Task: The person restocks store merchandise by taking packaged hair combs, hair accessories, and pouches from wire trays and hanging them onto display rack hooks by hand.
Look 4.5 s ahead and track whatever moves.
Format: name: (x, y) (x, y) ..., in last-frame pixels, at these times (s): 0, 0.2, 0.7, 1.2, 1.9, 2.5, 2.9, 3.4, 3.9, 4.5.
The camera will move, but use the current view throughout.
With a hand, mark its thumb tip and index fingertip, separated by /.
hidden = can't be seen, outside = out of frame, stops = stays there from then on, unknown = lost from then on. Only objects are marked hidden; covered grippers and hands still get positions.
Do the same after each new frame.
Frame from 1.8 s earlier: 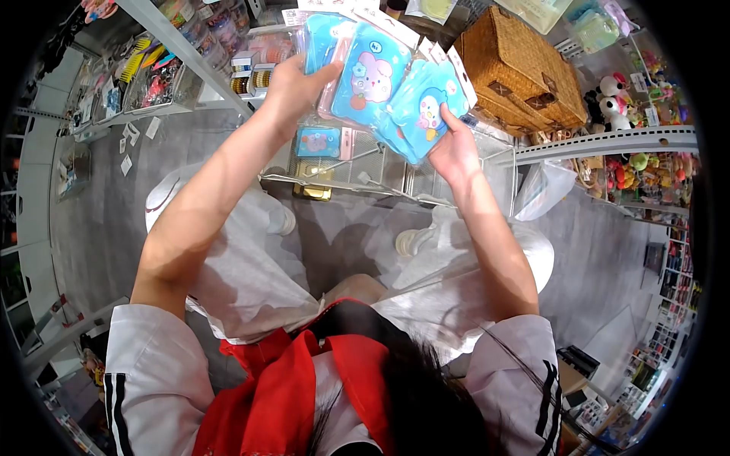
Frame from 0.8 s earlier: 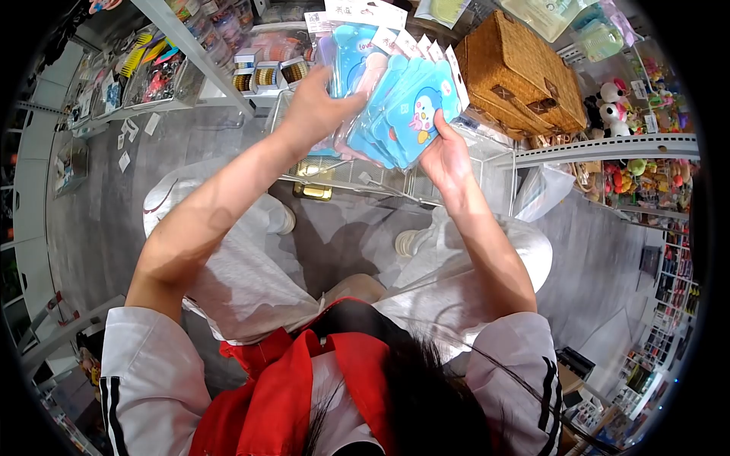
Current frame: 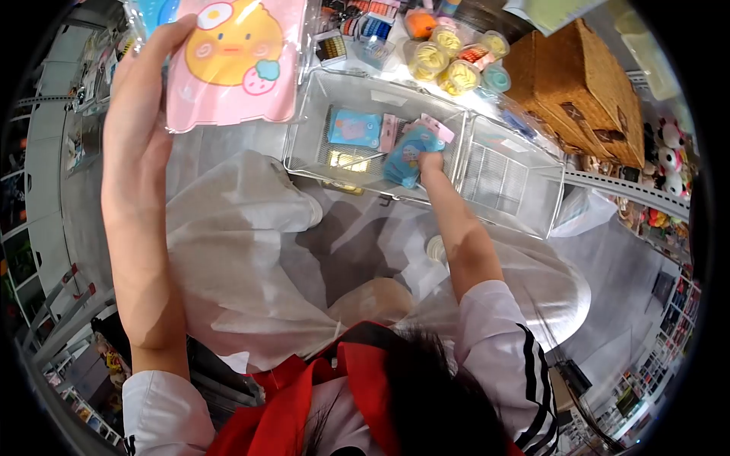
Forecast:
small bunch of blue penguin pouches: (154, 17) (141, 18) (160, 37) outside outside (458, 87) (474, 124) (355, 139) (363, 132) (359, 133)
pink pouch with yellow chick: (234, 55) (217, 59) (221, 82) (296, 42) (640, 216) (598, 225) (612, 174) (643, 251) (614, 199) (603, 281)
purple pouch with green frog: hidden hidden hidden hidden (539, 9) (549, 144) (567, 186) (596, 229) (568, 196) (559, 235)
light green cartoon pouch: hidden hidden hidden hidden hidden (490, 242) (522, 263) (550, 283) (536, 253) (538, 288)
single blue cartoon pouch: (355, 128) (355, 128) (351, 125) (348, 138) (369, 163) (369, 163) hidden hidden hidden hidden
left hand: (182, 24)/(194, 20) (170, 25)/(181, 20) (184, 47)/(194, 41) (249, 29)/(253, 18) outside/(430, 3) (448, 69)/(502, 90) (489, 95)/(519, 105) (363, 134)/(362, 125) (374, 114)/(372, 102) (565, 242)/(562, 226)
right hand: (420, 155)/(425, 154) (392, 135)/(397, 120) (362, 138)/(365, 108) (357, 118)/(355, 122) (635, 226)/(630, 185) (610, 219)/(621, 167) (572, 196)/(572, 160) (604, 248)/(609, 224) (588, 214)/(580, 196) (627, 268)/(618, 252)

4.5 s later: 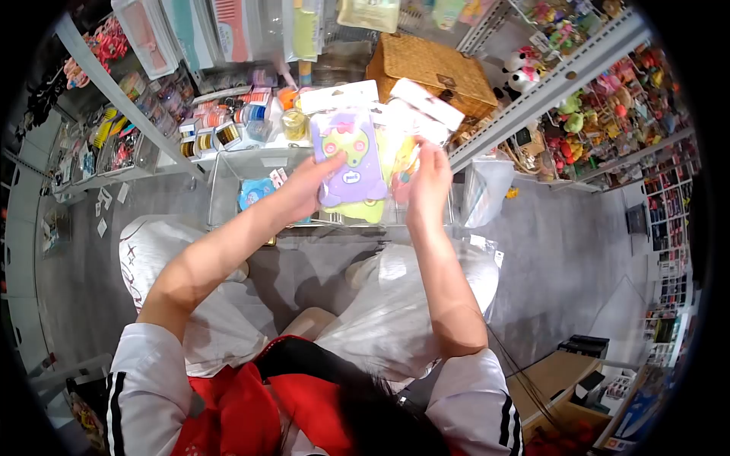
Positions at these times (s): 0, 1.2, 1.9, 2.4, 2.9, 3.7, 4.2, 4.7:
pink pouch with yellow chick: (405, 160) (509, 122) (535, 45) outside outside outside outside hidden
purple pouch with green frog: (347, 156) (330, 236) (514, 124) (484, 35) (530, 44) (563, 65) (555, 51) (525, 38)
light green cartoon pouch: (365, 205) (377, 239) (562, 115) (530, 27) (504, 12) (530, 41) (522, 35) outside
left hand: (343, 153)/(356, 154) (335, 192)/(343, 214) (498, 65)/(501, 94) outside/(480, 15) (531, 24)/(514, 22) (518, 28)/(515, 33) (510, 23)/(506, 28) outside
right hand: (428, 140)/(421, 142) (524, 119)/(525, 106) (544, 49)/(541, 29) (503, 7)/outside (548, 22)/(532, 21) (592, 60)/(584, 62) (583, 47)/(576, 51) (550, 28)/(544, 31)

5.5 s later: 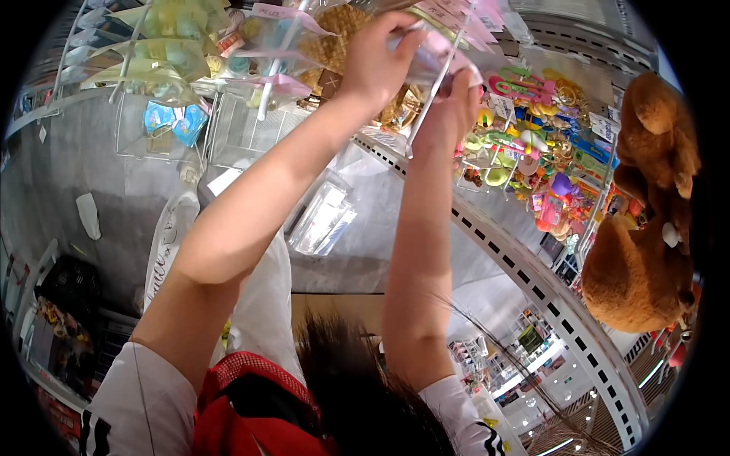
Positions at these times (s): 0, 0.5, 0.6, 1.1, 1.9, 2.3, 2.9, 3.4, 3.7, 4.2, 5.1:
stack of blue cartoon pouches: (189, 124) (189, 124) (189, 124) (189, 124) (189, 124) (189, 124) (195, 120) (165, 133) (138, 187) (138, 171) (142, 158)
purple pouch with green frog: (431, 63) (455, 16) (456, 13) (460, 13) (414, 25) hidden hidden hidden hidden hidden hidden
left hand: (423, 38)/(415, 29) outside outside outside (272, 248)/(275, 218) (160, 205)/(172, 202) (120, 139)/(118, 131) (117, 157)/(116, 135) (118, 219)/(139, 203) (118, 207)/(135, 184) (111, 182)/(110, 160)
right hand: (467, 73)/(456, 64) (510, 47)/(491, 28) (515, 44)/(494, 22) (508, 41)/(484, 16) (384, 128)/(367, 109) (232, 190)/(234, 177) (195, 114)/(201, 117) (164, 143)/(172, 132) (141, 198)/(139, 186) (167, 172)/(166, 159) (161, 166)/(161, 146)

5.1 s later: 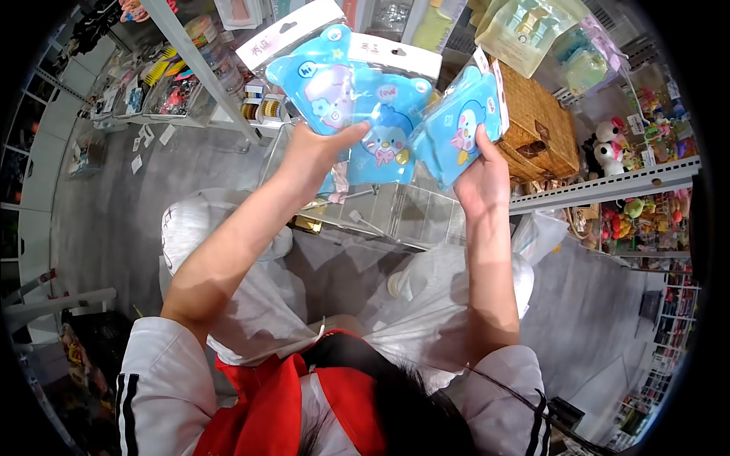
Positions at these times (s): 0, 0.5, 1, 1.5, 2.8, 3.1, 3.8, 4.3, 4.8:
stack of blue cartoon pouches: (422, 123) (419, 122) (392, 148) (378, 141) (443, 216) (440, 214) (449, 206) (491, 183) (420, 171)
small bunch of blue penguin pouches: (328, 182) (328, 182) (328, 182) (328, 182) (328, 182) (316, 180) (322, 185) (353, 177) (375, 165)
left hand: (365, 128)/(358, 108) (357, 120)/(356, 117) (386, 156)/(381, 143) (383, 150)/(366, 123) (311, 179)/(311, 165) (316, 183)/(321, 158) (321, 192)/(321, 175) (359, 148)/(368, 153) (386, 136)/(388, 135)
right hand: (479, 124)/(461, 113) (469, 134)/(460, 120) (410, 161)/(417, 125) (435, 155)/(406, 135) (459, 206)/(448, 202) (456, 206)/(446, 206) (467, 196)/(457, 191) (520, 171)/(498, 156) (446, 161)/(429, 151)

